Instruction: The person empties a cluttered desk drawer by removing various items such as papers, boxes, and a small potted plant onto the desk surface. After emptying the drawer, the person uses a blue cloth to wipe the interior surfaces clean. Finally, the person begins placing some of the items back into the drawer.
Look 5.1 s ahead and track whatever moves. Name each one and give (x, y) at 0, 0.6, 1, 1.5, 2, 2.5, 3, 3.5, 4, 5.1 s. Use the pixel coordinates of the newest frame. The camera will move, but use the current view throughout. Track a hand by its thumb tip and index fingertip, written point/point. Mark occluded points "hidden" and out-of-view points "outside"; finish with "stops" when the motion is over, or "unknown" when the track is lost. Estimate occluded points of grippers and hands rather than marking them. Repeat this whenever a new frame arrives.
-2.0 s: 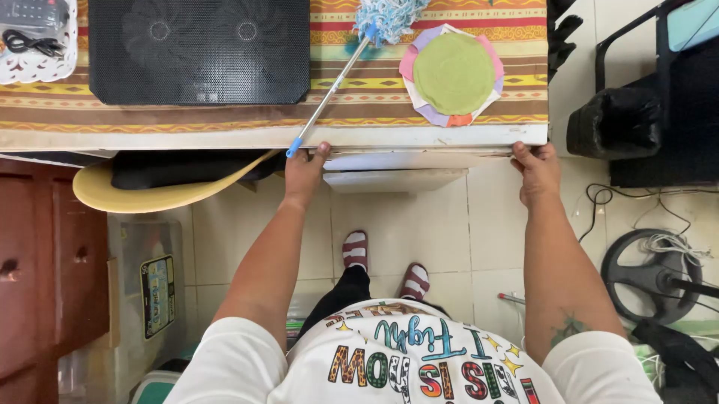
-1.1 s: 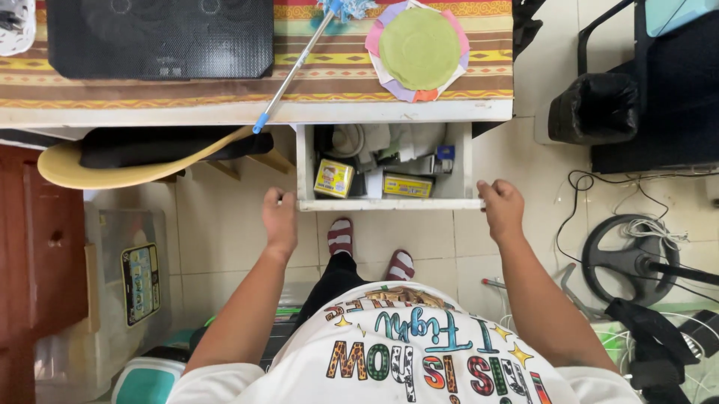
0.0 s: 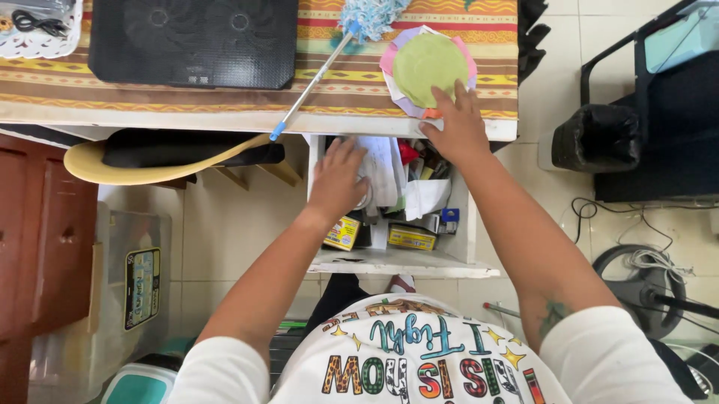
round green cloth pad with pastel edging: (430, 71) (416, 100) (418, 102) (418, 102) (418, 102) (419, 100) (459, 90) stops
blue fluffy duster with metal handle: (342, 45) (342, 45) (342, 45) (342, 45) (342, 45) (342, 45) (352, 4) outside outside (199, 33)
small blue and white carton: (445, 221) (445, 221) (431, 189) (413, 150) (397, 113) (356, 39) (357, 51) (356, 29) (347, 14) (306, 12)
left hand: (364, 183)/(362, 151) (386, 200)/(399, 159) (397, 229)/(405, 196) (399, 229)/(408, 193) (392, 144)/(375, 108) (362, 73)/(340, 39) (321, 92)/(320, 84) (253, 76)/(243, 72) (244, 84)/(208, 51) (395, 216)/(389, 176)
right hand: (424, 128)/(438, 89) (427, 145)/(430, 119) (448, 222)/(440, 203) (449, 220)/(438, 202) (407, 155)/(419, 100) (400, 157)/(397, 125) (393, 117)/(415, 77) (347, 61)/(368, 38) (361, 39)/(367, 7) (411, 221)/(413, 177)

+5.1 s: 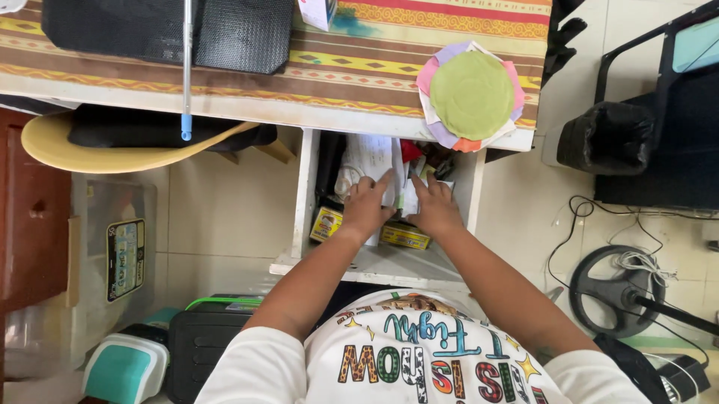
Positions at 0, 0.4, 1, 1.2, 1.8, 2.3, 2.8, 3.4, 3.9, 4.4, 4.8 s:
bundle of papers, plastic packets and tape: (368, 163) (381, 174) (362, 167) (365, 170) (368, 170) (393, 176) (377, 188) (381, 208) (619, 44) outside outside
left hand: (392, 214)/(389, 171) (379, 195)/(353, 152) (360, 189)/(328, 164) (367, 190)/(325, 166) (369, 194)/(325, 166) (385, 202)/(353, 176) (401, 227)/(373, 206) (431, 232)/(381, 208) (493, 152)/(478, 72) (397, 77)/(376, 37) (393, 62)/(358, 2)
right hand: (408, 219)/(414, 174) (409, 183)/(417, 160) (358, 188)/(382, 166) (377, 171)/(398, 162) (378, 180)/(389, 172) (406, 188)/(404, 173) (412, 217)/(410, 198) (454, 229)/(456, 196) (520, 139)/(530, 97) (437, 54)/(461, 38) (446, 107)/(491, 46)

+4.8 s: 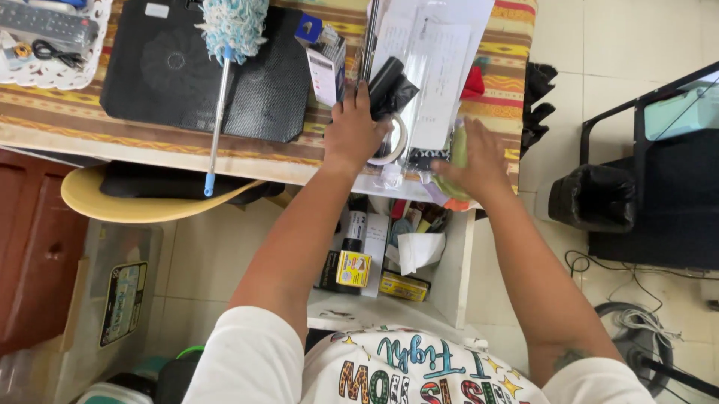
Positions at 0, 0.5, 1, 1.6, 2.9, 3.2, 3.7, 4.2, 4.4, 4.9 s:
round green cloth pad with pastel edging: (456, 163) (499, 142) (506, 156) stops
bundle of papers, plastic packets and tape: (425, 79) (421, 86) (420, 74) (425, 64) (425, 80) stops
yellow rubber band box: (353, 269) (353, 269) (353, 269) (353, 269) (372, 260) (373, 237) (294, 151) (327, 131) (333, 129) (327, 114)
left hand: (389, 128)/(359, 80) (388, 128)/(360, 80) (371, 128)/(347, 92) (369, 162)/(339, 122) (378, 283)/(366, 248) (382, 265)/(366, 220) (308, 178)/(270, 126) (330, 158)/(298, 110) (322, 157)/(320, 97) (346, 192)/(343, 176)
right hand: (436, 166)/(474, 117) (511, 162)/(492, 145) (434, 148)/(465, 110) (397, 161)/(405, 129) (388, 281)/(391, 243) (374, 275)/(385, 218) (347, 185)/(336, 143) (360, 173)/(356, 149) (364, 178)/(360, 153) (380, 215)/(377, 208)

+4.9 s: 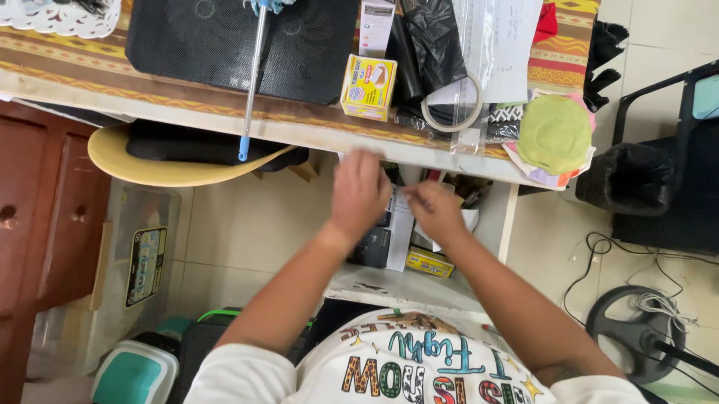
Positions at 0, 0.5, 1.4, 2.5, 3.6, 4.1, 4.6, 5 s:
bunch of black garbage bag rolls: (389, 202) (385, 206) hidden (432, 227) (440, 239) (449, 39) (441, 81) (451, 81)
small orange tape roll: hidden hidden hidden hidden (387, 214) (415, 138) (421, 99) (399, 59)
left hand: (381, 173)/(380, 156) (382, 211)/(368, 185) (388, 179)/(377, 170) (415, 245)/(409, 224) (398, 221)/(399, 224) (439, 177)/(424, 139) (447, 144)/(426, 96) (450, 126)/(449, 80)
right hand: (410, 199)/(408, 191) (390, 218)/(390, 211) (374, 205)/(367, 209) (441, 221)/(428, 213) (464, 234)/(429, 219) (454, 30)/(446, 18) (462, 75)/(478, 50) (474, 114)/(485, 90)

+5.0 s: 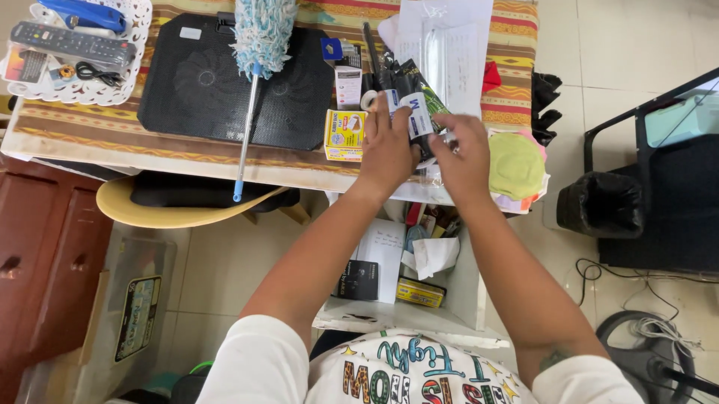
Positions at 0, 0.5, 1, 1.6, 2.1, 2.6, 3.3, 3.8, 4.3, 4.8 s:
bunch of black garbage bag rolls: (411, 112) (392, 104) stops
black earphone box with stack of white papers: (359, 279) (359, 279) (359, 279) (355, 272) (383, 259) (375, 259) (385, 249) (421, 246) (413, 249) (409, 250)
left hand: (414, 151)/(407, 111) (433, 212)/(440, 187) (392, 238)/(392, 230) (350, 280)/(351, 249) (387, 257)/(387, 246) (367, 242)/(350, 236) (364, 236)/(358, 239) (347, 240)/(346, 233) (361, 254)/(357, 236) (361, 246)/(353, 241)
right hand: (431, 139)/(438, 117) (420, 224)/(415, 209) (500, 208)/(497, 211) (481, 235)/(506, 204) (395, 272)/(401, 250) (379, 265)/(387, 266) (391, 263)/(405, 257) (436, 266)/(445, 214) (426, 265)/(434, 218) (424, 261)/(431, 233)

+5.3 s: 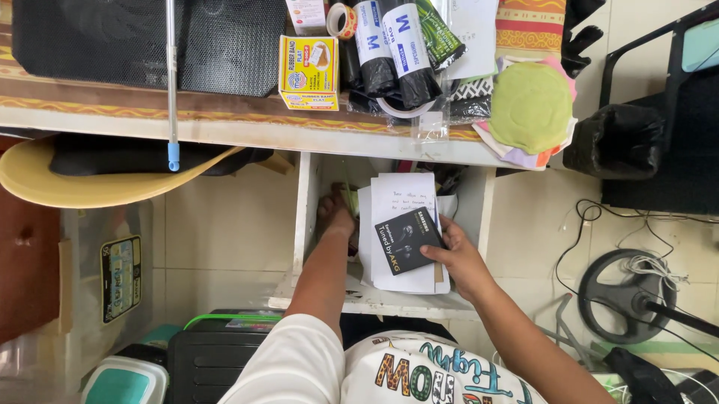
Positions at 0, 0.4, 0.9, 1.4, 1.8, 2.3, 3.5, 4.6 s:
black earphone box with stack of white papers: (408, 239) (409, 242) (410, 241) (392, 253) (341, 308) (207, 59) (224, 12) (224, 12)
left hand: (348, 214)/(334, 185) (370, 212)/(338, 192) (363, 213)/(356, 211) (363, 230)/(389, 219) (304, 264)/(333, 244) (200, 106)/(233, 98) outside (420, 207)/(430, 188)
right hand: (423, 250)/(433, 216) (424, 252)/(432, 220) (429, 254)/(433, 223) (419, 251)/(410, 208) (372, 298)/(352, 239) (251, 64)/(246, 23) (196, 67)/(214, 17) (550, 199)/(569, 184)

